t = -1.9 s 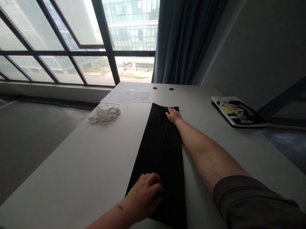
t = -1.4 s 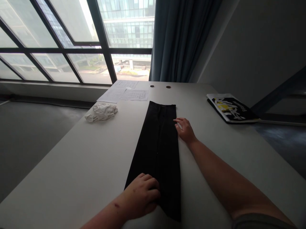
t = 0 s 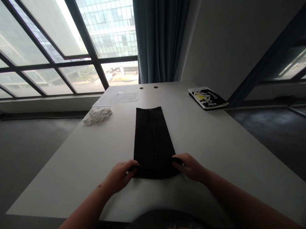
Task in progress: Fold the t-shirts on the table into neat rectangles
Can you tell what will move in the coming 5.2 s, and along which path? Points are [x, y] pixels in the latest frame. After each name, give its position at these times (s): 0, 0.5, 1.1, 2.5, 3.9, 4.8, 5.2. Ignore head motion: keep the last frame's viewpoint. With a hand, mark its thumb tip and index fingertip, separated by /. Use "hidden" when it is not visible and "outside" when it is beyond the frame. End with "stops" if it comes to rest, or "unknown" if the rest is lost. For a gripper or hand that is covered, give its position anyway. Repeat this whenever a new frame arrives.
black t-shirt: [153, 141] [154, 138] [153, 140] [153, 138] [157, 136] [157, 140] [159, 143]
left hand: [134, 168]/[138, 166] [138, 151]/[137, 143] [135, 158]/[134, 150] [135, 151]/[134, 153] [139, 140]/[142, 135] [142, 110]/[141, 106] [140, 124]/[139, 119]
right hand: [171, 161]/[173, 167] [170, 146]/[167, 139] [168, 165]/[166, 149] [150, 149]/[149, 147] [176, 146]/[171, 137] [164, 109]/[163, 107] [168, 119]/[167, 114]

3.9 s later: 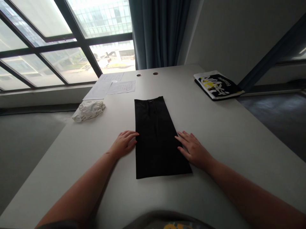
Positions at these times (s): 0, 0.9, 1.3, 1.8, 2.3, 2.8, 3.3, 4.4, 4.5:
black t-shirt: [157, 135] [157, 137] [159, 143] [160, 144] [160, 146] [155, 149] [151, 149] stops
left hand: [136, 140]/[140, 134] [138, 103]/[138, 98] [137, 121]/[135, 115] [141, 126]/[144, 119] [145, 122]/[148, 118] [150, 127]/[153, 120] [149, 127]/[152, 122] stops
right hand: [179, 146]/[173, 135] [165, 101]/[163, 99] [170, 114]/[168, 107] [166, 121]/[161, 115] [172, 120]/[170, 119] [170, 120]/[170, 122] [169, 115]/[167, 115] [167, 117]/[162, 116] [168, 115]/[163, 115]

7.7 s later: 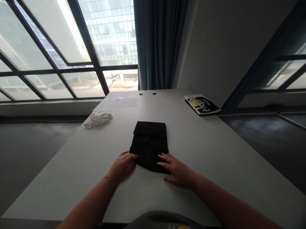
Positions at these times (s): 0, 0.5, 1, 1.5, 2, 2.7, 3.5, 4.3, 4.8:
black t-shirt: [150, 146] [151, 145] [150, 143] [152, 144] [151, 144] [154, 139] [157, 144] [158, 149] [161, 152]
left hand: [132, 161]/[137, 160] [132, 166]/[138, 160] [134, 155]/[134, 147] [132, 156]/[135, 148] [133, 165]/[135, 159] [141, 160]/[146, 154] [137, 147]/[139, 146] [143, 135]/[142, 131] [148, 138]/[149, 138]
right hand: [167, 178]/[157, 164] [173, 170]/[161, 161] [162, 169]/[156, 159] [167, 149]/[164, 145] [162, 164]/[158, 159] [169, 154]/[162, 152] [176, 145]/[173, 147] [175, 140]/[174, 139] [175, 139]/[169, 137]

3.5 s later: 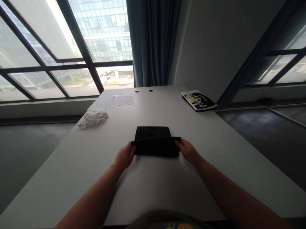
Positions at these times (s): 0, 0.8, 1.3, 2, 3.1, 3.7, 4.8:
black t-shirt: [155, 142] [156, 146] [159, 150] [158, 150] [149, 169] [149, 159] [167, 102]
left hand: [134, 146]/[137, 145] [141, 134]/[140, 129] [146, 136]/[147, 136] [144, 145]/[144, 136] [151, 150]/[151, 147] [147, 140]/[147, 140] [143, 143]/[144, 145]
right hand: [174, 142]/[171, 144] [173, 137]/[172, 136] [173, 136]/[167, 134] [168, 145]/[169, 135] [159, 147]/[154, 145] [156, 142]/[151, 133] [171, 86]/[167, 83]

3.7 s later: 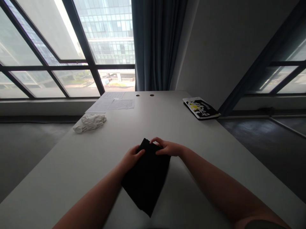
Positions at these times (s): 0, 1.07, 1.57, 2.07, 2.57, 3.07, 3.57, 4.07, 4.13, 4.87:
black t-shirt: [147, 176] [169, 109] [188, 107] [203, 105] stops
white t-shirt: [90, 123] [90, 123] [90, 123] [90, 123] [90, 123] [92, 123] [122, 122] [154, 136] [155, 137] [155, 144]
left hand: [145, 151]/[146, 149] [142, 153]/[143, 154] [142, 149]/[142, 152] [142, 149]/[142, 152] [128, 137]/[130, 137] [104, 124]/[98, 121] [132, 132]/[130, 131] [147, 141]/[146, 137] [146, 140]/[146, 138] [139, 131]/[137, 134]
right hand: [156, 154]/[150, 143] [173, 94]/[170, 90] unknown

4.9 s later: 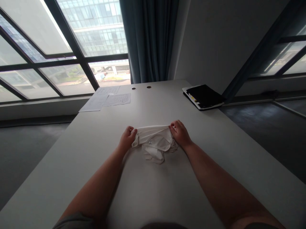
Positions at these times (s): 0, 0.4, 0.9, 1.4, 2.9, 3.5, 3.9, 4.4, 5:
white t-shirt: [154, 141] [153, 140] [153, 137] [151, 138] [152, 140] [159, 154] [152, 144] [153, 142] [149, 143]
left hand: [136, 129]/[134, 132] [135, 140]/[135, 134] [138, 139]/[138, 132] [128, 133]/[130, 133] [143, 147]/[141, 147] [145, 145]/[147, 138] [129, 138]/[127, 132] [120, 143]/[118, 143] [115, 142]/[116, 135]
right hand: [170, 126]/[171, 127] [165, 146]/[163, 142] [173, 134]/[171, 132] [170, 141]/[167, 138] [163, 156]/[161, 152] [173, 137]/[173, 139] [174, 138]/[174, 132] [197, 127]/[197, 128] [175, 136]/[173, 129]

